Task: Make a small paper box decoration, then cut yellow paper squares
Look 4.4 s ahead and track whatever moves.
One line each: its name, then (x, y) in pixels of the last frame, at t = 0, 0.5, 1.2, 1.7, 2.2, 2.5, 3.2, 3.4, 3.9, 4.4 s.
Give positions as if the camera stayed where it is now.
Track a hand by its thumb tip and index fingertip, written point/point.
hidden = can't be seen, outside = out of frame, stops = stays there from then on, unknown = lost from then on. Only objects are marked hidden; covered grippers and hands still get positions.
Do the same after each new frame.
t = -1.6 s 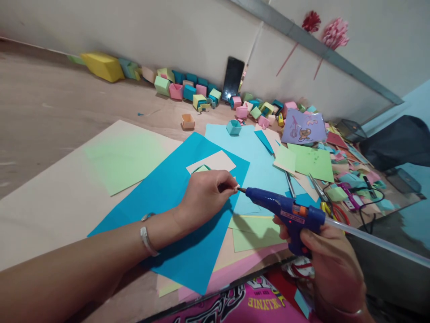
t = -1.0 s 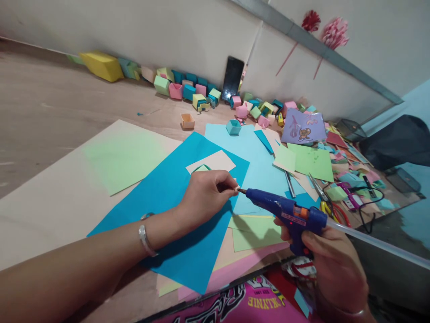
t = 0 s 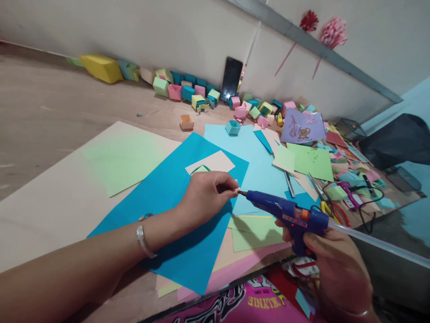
blue hot glue gun: (296, 216) (298, 217) (297, 216) (309, 214) (298, 210) (298, 211) (295, 162) (296, 162) stops
tiny peach paper piece: (237, 190) (238, 191) (238, 191) (240, 189) (240, 184) (241, 184) (198, 165) (199, 166) (202, 169) (202, 173)
left hand: (236, 191)/(238, 191) (239, 192)/(239, 192) (239, 193)/(241, 191) (245, 194)/(242, 189) (245, 190)/(244, 183) (243, 184)/(242, 178) (193, 164)/(197, 167) (192, 168)/(200, 172) (196, 175)/(202, 179) (194, 177)/(200, 181)
right hand: (298, 230)/(288, 225) (302, 230)/(292, 223) (304, 229)/(292, 224) (315, 230)/(300, 220) (307, 227)/(292, 220) (308, 227)/(292, 220) (300, 158)/(300, 153) (261, 151)/(254, 149) (209, 167)/(202, 168) (207, 170)/(202, 172)

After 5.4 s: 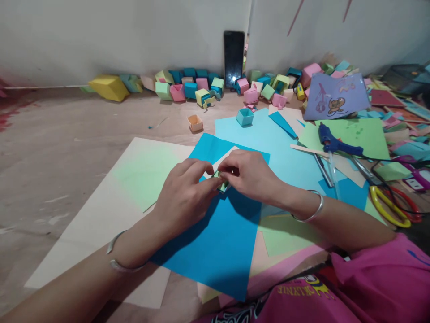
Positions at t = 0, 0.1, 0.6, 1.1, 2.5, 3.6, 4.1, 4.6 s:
small light blue and green paper box: (221, 182) (220, 182) (222, 179) (222, 179) (220, 176) (213, 172) (213, 172) (203, 161)
left hand: (215, 186)/(221, 183) (216, 185)/(221, 184) (219, 184)/(221, 184) (218, 185)/(220, 185) (218, 187)/(219, 180) (209, 183)/(214, 175) (209, 184)/(214, 176) (204, 170)/(197, 160)
right hand: (224, 172)/(219, 177) (224, 172)/(218, 177) (224, 173)/(217, 172) (230, 177)/(214, 173) (223, 181)/(204, 160) (215, 179)/(211, 176) (215, 179)/(211, 177) (220, 174)/(203, 141)

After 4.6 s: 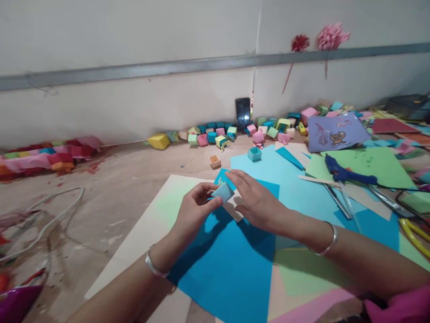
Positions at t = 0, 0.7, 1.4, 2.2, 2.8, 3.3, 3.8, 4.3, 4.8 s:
small light blue and green paper box: (224, 192) (213, 196) (211, 187) (173, 138) (182, 143) (182, 145) (183, 145) (183, 144) (182, 140)
left hand: (225, 199)/(220, 191) (207, 190)/(205, 196) (198, 178)/(206, 187) (204, 185)/(211, 190) (205, 186)/(213, 190) (210, 188)/(214, 191) (212, 188)/(214, 191) (213, 190)/(214, 191) (215, 194)/(211, 197)
right hand: (237, 203)/(224, 177) (214, 196)/(200, 189) (213, 198)/(196, 179) (170, 143)/(172, 138) (185, 150)/(182, 141) (185, 151)/(181, 142) (183, 146)/(183, 139) (187, 149)/(179, 140) (198, 140)/(191, 137)

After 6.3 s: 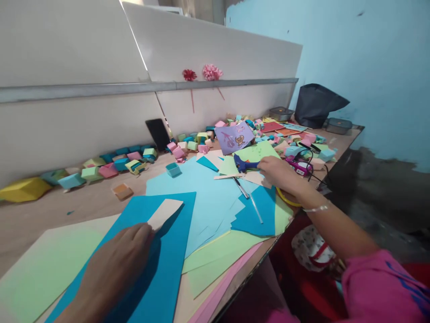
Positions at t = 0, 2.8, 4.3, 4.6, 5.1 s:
blue hot glue gun: (246, 165) (268, 160) stops
small peach paper rectangle: (163, 214) hidden (154, 225) (157, 223) (176, 186)
right hand: (263, 173)/(262, 174) (292, 118)/(293, 107) (171, 209)/(176, 208) (175, 205)/(177, 207) (186, 177)/(190, 178)

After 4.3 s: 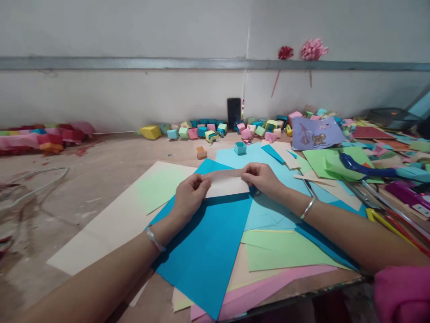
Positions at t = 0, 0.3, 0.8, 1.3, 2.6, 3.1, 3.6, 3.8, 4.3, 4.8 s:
small peach paper rectangle: (226, 183) (227, 183) (248, 158) (284, 152) stops
large dark blue paper sheet: (205, 235) (205, 235) (205, 235) (205, 223) hidden (270, 204) (282, 196) stops
left hand: (212, 180)/(208, 187) (211, 182)/(208, 188) (207, 171)/(207, 179) (177, 197)/(167, 189) (168, 193)/(162, 182) (171, 195)/(163, 180) (193, 315)/(194, 249) (192, 318)/(196, 259) (211, 229)/(206, 211) (199, 207)/(201, 207)
right hand: (241, 175)/(243, 177) (243, 175)/(242, 177) (260, 152)/(263, 155) (284, 129)/(283, 125) unknown

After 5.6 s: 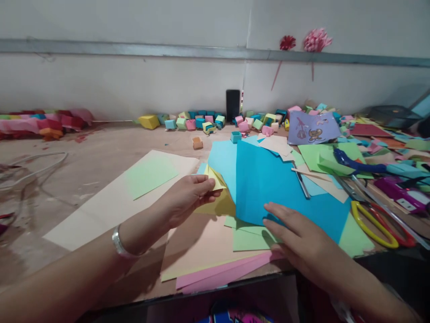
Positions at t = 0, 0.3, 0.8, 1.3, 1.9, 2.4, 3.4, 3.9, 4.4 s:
yellow paper sheet: (216, 180) (217, 180) (219, 184) (223, 190) (221, 194) (220, 197) (228, 189) (217, 195) (215, 193)
large light blue paper sheet: (225, 164) (223, 163) (221, 159) (222, 159) (219, 159) (221, 163) (223, 155) (220, 163) (220, 161)
left hand: (220, 182)/(216, 188) (227, 185)/(222, 193) (218, 187)/(214, 179) (222, 183)/(221, 172) (221, 178)/(222, 176) (216, 182)/(213, 179) (217, 176)/(216, 180) (215, 177)/(213, 175) (212, 176)/(212, 175)
right hand: (277, 238)/(265, 225) (236, 201)/(235, 177) (231, 184)/(229, 173) (228, 178)/(226, 175) (227, 186)/(225, 178) (230, 189)/(226, 189) (253, 174)/(247, 170) (222, 196)/(223, 190) (221, 206)/(220, 190)

